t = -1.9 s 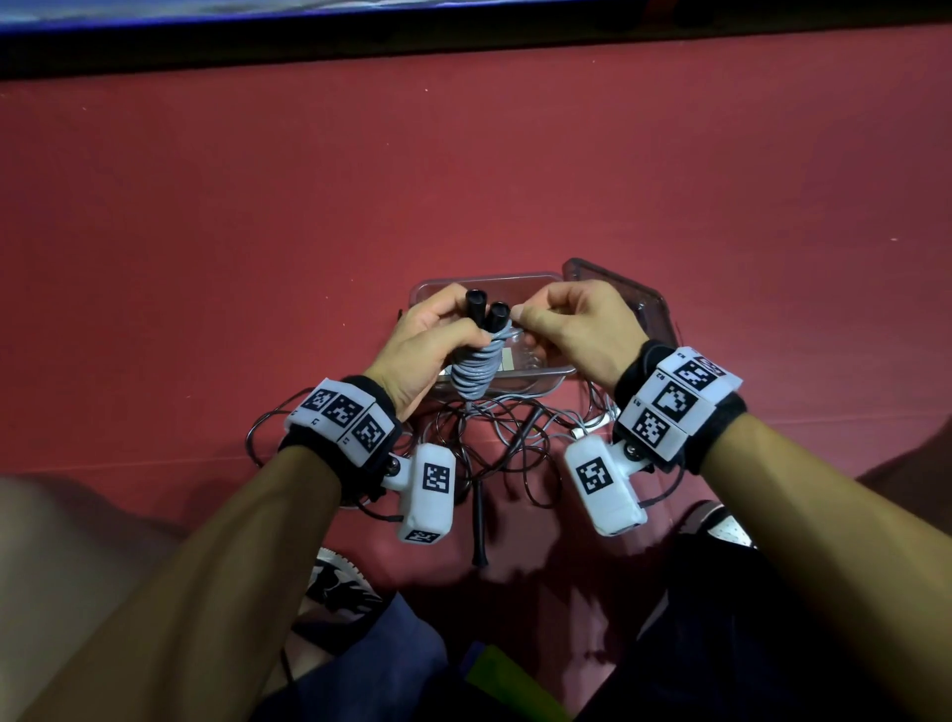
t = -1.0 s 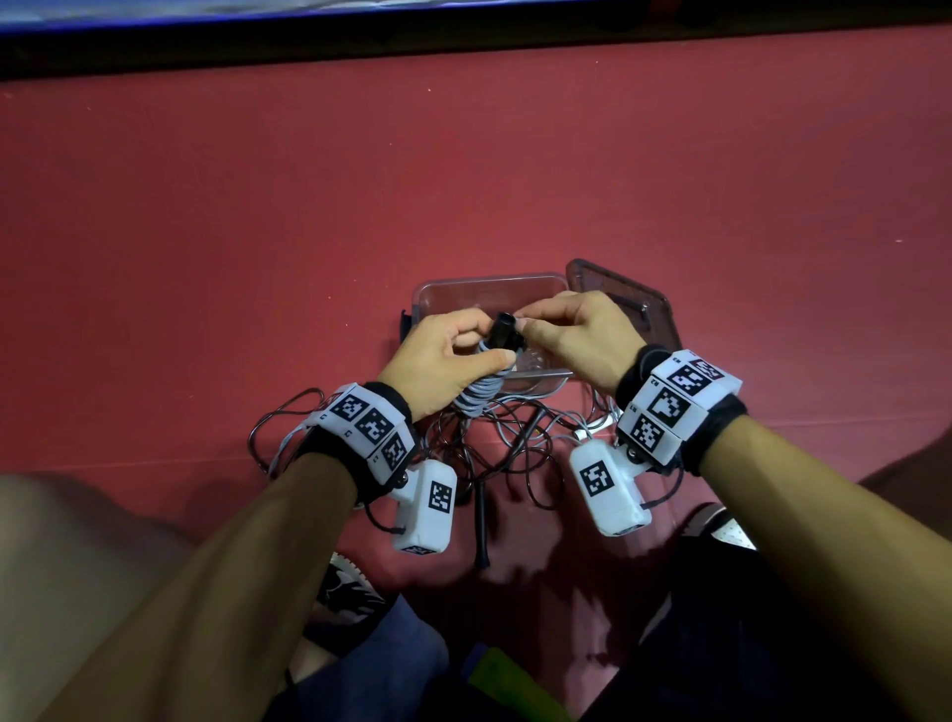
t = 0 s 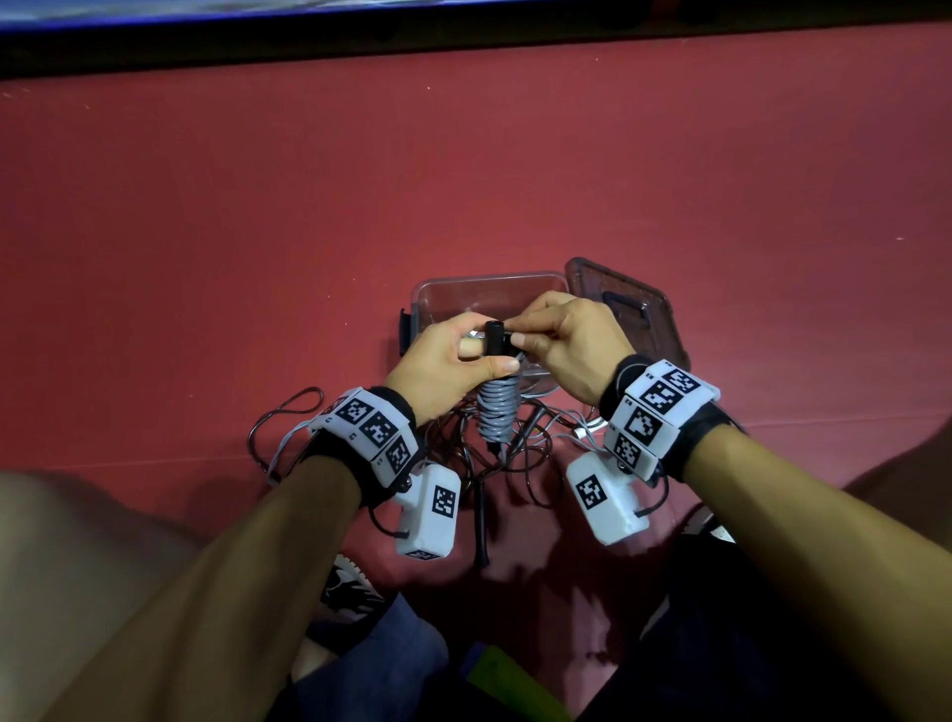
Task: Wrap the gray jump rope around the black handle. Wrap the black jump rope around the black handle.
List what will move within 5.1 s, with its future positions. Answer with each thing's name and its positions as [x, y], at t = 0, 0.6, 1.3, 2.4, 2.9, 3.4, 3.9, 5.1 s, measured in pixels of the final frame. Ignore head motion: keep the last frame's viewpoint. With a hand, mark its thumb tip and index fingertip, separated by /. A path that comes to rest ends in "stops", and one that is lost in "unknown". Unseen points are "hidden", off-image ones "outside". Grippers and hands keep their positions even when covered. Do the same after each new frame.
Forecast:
gray jump rope with black handles: [497, 393] [498, 389] [492, 377] [492, 368] [485, 353] [491, 337] [482, 346] [498, 351]
left hand: [515, 364]/[511, 332] [522, 356]/[504, 328] [510, 338]/[497, 319] [500, 327]/[499, 310] [483, 312]/[486, 300] [488, 338]/[487, 300] [480, 360]/[468, 326] [479, 440]/[488, 432]
right hand: [513, 336]/[500, 326] [515, 338]/[516, 326] [504, 334]/[503, 322] [522, 328]/[518, 312] [503, 340]/[500, 326] [501, 326]/[508, 316] [492, 339]/[499, 336] [556, 435]/[548, 436]

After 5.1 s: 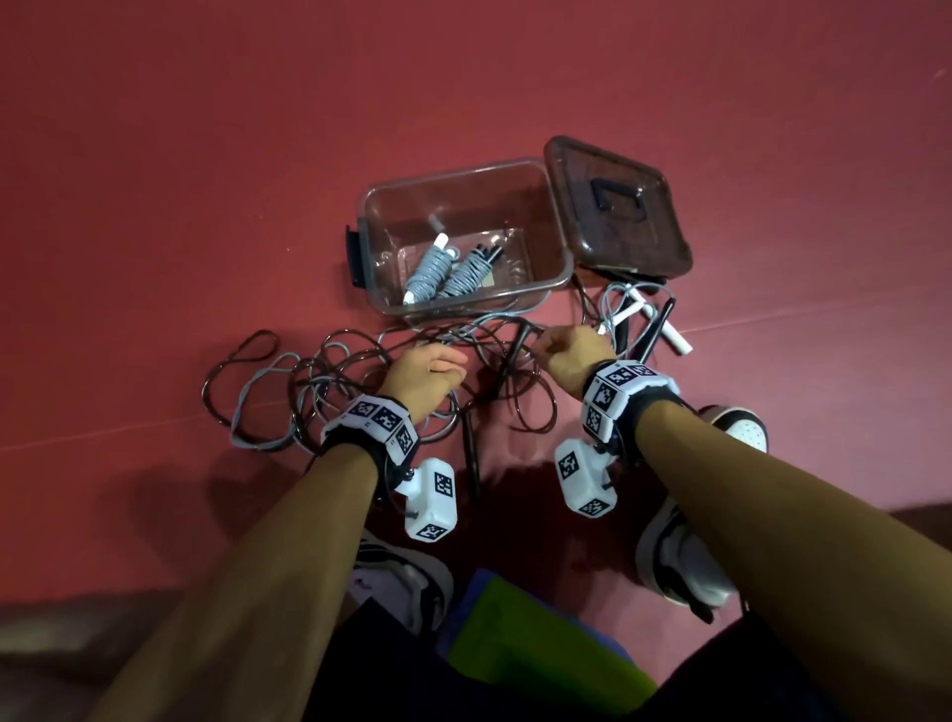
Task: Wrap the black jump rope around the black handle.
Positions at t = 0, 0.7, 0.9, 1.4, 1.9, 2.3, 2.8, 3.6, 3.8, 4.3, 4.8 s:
black jump rope with black handles: [479, 390] [479, 390] [480, 403] [485, 403] [489, 403] [487, 405] [488, 399] [478, 368] [466, 371] [453, 344] [468, 335]
left hand: [458, 375]/[468, 364] [473, 410]/[476, 399] [474, 417]/[474, 398] [470, 421]/[474, 405] [476, 424]/[476, 415] [479, 412]/[480, 407] [484, 408]/[488, 400] [475, 326]/[475, 324] [477, 310]/[497, 261] [458, 267]/[462, 274] [466, 248]/[461, 268]
right hand: [545, 360]/[536, 364] [511, 393]/[517, 365] [510, 399]/[513, 368] [511, 406]/[508, 406] [504, 411]/[497, 395] [499, 409]/[491, 394] [504, 409]/[500, 402] [510, 321]/[538, 343] [512, 288]/[520, 320] [542, 264]/[530, 286] [523, 290]/[540, 279]

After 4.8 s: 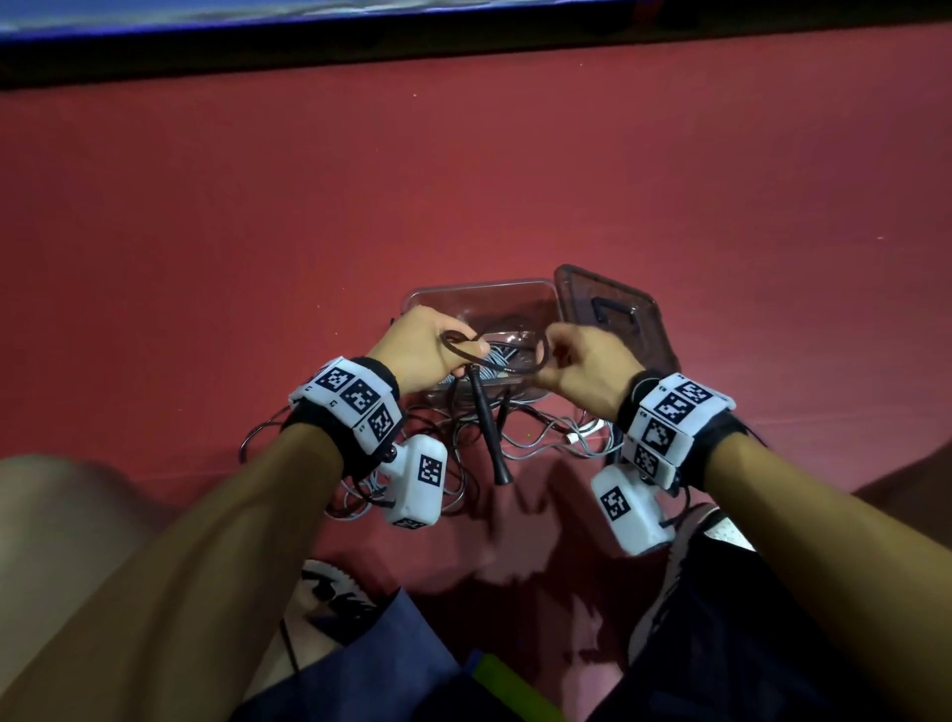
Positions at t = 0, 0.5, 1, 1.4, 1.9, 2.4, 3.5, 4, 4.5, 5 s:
black jump rope with black handles: [485, 408] [493, 414] [485, 416] [487, 422] [492, 423] [473, 416] [456, 415] [468, 417] [481, 401] [485, 400]
left hand: [489, 342]/[484, 357] [492, 369]/[478, 389] [488, 370]/[481, 385] [492, 363]/[474, 382] [498, 362]/[489, 379] [468, 349]/[460, 371] [449, 362]/[451, 382] [466, 371]/[466, 389] [466, 377]/[478, 381] [478, 357]/[487, 356]
right hand: [530, 377]/[545, 369] [494, 432]/[501, 425] [531, 388]/[547, 381] [508, 426]/[478, 409] [506, 445]/[482, 433] [513, 418]/[508, 412] [520, 373]/[515, 376] [518, 382]/[504, 384] [524, 360]/[517, 365] [536, 329]/[531, 338]

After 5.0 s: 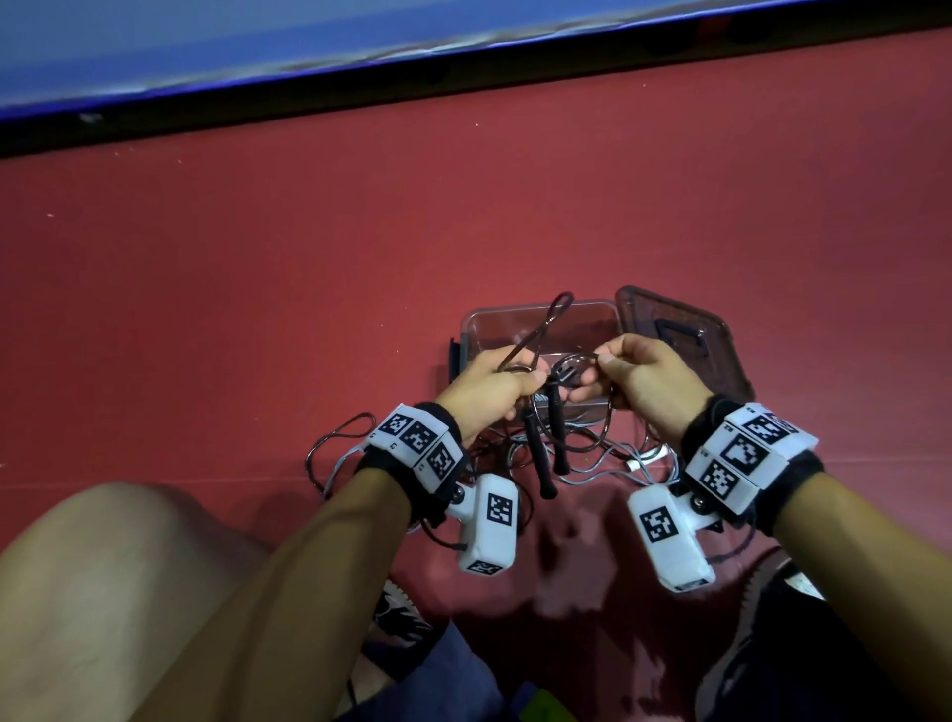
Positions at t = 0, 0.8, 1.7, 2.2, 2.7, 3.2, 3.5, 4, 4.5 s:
black jump rope with black handles: [546, 421] [551, 431] [551, 447] [551, 435] [546, 431] [531, 443] [525, 427] [526, 423] [545, 434]
left hand: [539, 377]/[549, 376] [544, 406]/[549, 390] [532, 407]/[550, 374] [524, 416]/[567, 418] [539, 433]/[555, 428] [541, 400]/[539, 381] [523, 384]/[529, 381] [504, 384]/[499, 365] [540, 399]/[553, 365]
right hand: [600, 351]/[595, 360] [560, 390]/[574, 401] [585, 398]/[590, 410] [583, 386]/[577, 393] [579, 375]/[578, 378] [553, 402]/[565, 392] [577, 377]/[577, 381] [574, 376]/[569, 377] [558, 398]/[558, 361]

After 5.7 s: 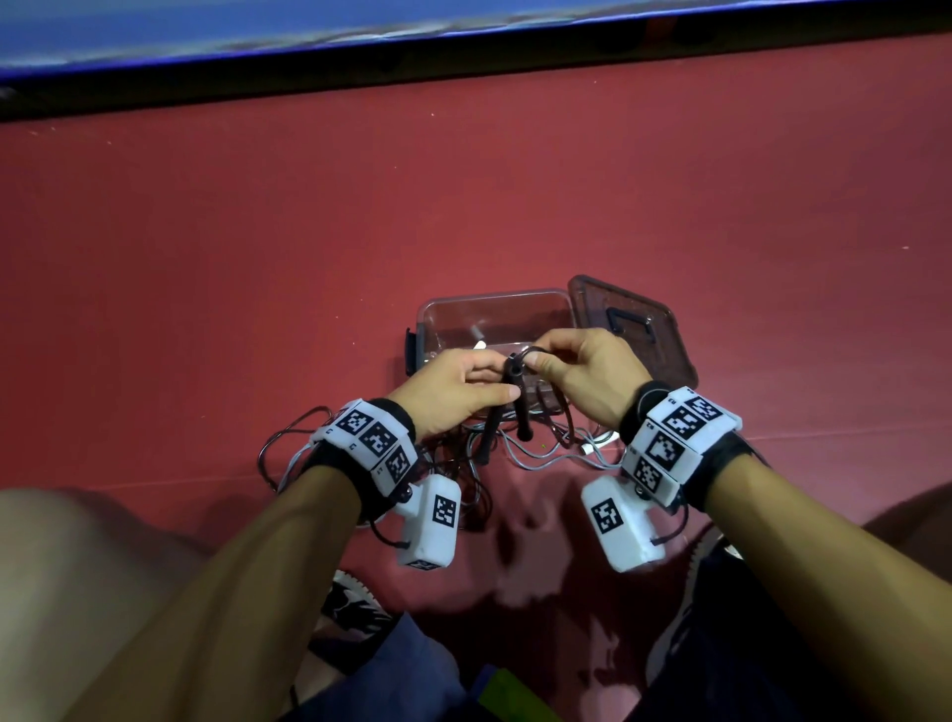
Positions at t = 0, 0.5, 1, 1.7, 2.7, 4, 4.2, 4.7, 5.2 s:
black jump rope with black handles: [507, 408] [485, 405] [486, 393] [497, 412] [510, 411] [510, 423] [510, 427] [511, 438] [513, 438]
left hand: [513, 394]/[519, 383] [499, 381]/[511, 375] [491, 364]/[508, 351] [508, 390]/[517, 393] [520, 380]/[534, 370] [529, 382]/[498, 414] [526, 389]/[514, 398] [533, 421]/[530, 392] [535, 412]/[524, 394]
right hand: [526, 357]/[528, 368] [525, 377]/[531, 389] [521, 401]/[523, 397] [514, 407]/[546, 433] [519, 410]/[549, 432] [519, 423]/[520, 437] [516, 424]/[511, 428] [517, 434]/[500, 417] [517, 433]/[510, 433]

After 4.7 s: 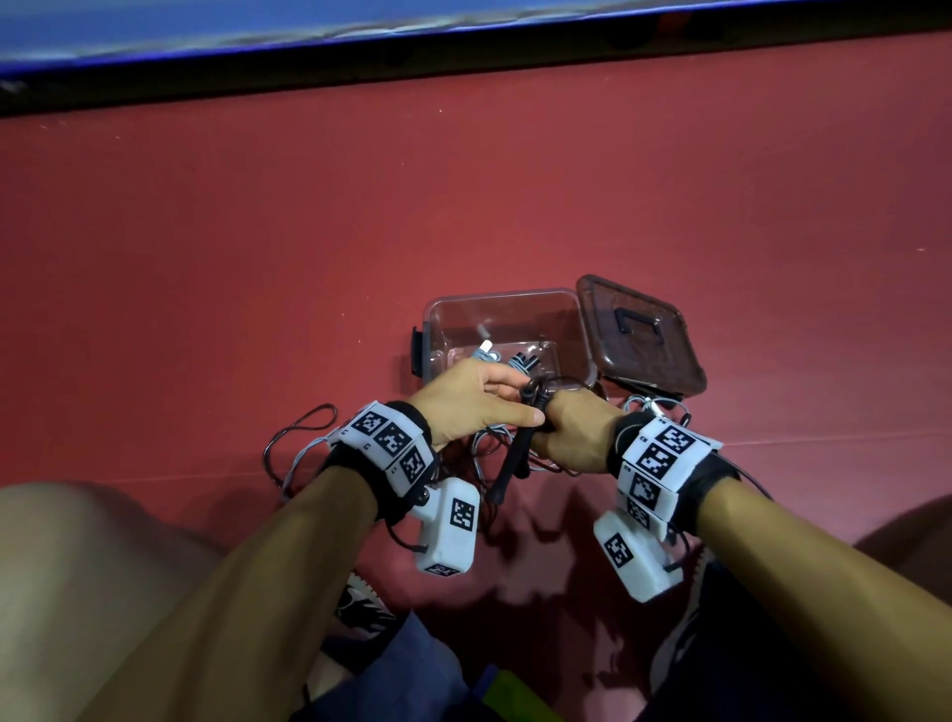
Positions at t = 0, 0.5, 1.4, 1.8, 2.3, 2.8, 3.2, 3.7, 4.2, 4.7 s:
black jump rope with black handles: [518, 439] [520, 439] [512, 433] [513, 399] [486, 392] [477, 400] [478, 426] [476, 445] [488, 439] [507, 436]
left hand: [540, 422]/[537, 392] [542, 413]/[531, 395] [526, 405]/[532, 395] [517, 366]/[522, 359] [490, 355]/[495, 349] [484, 363]/[491, 359] [500, 405]/[491, 412] [501, 420]/[482, 420] [512, 417]/[498, 422] [523, 422]/[506, 424]
right hand: [524, 435]/[507, 418] [524, 434]/[517, 434] [524, 431]/[557, 447] [545, 454]/[544, 448] [515, 404]/[516, 394] [528, 406]/[514, 402] [503, 402]/[516, 398] [495, 400]/[534, 422] [509, 390]/[526, 412] [510, 394]/[530, 402]

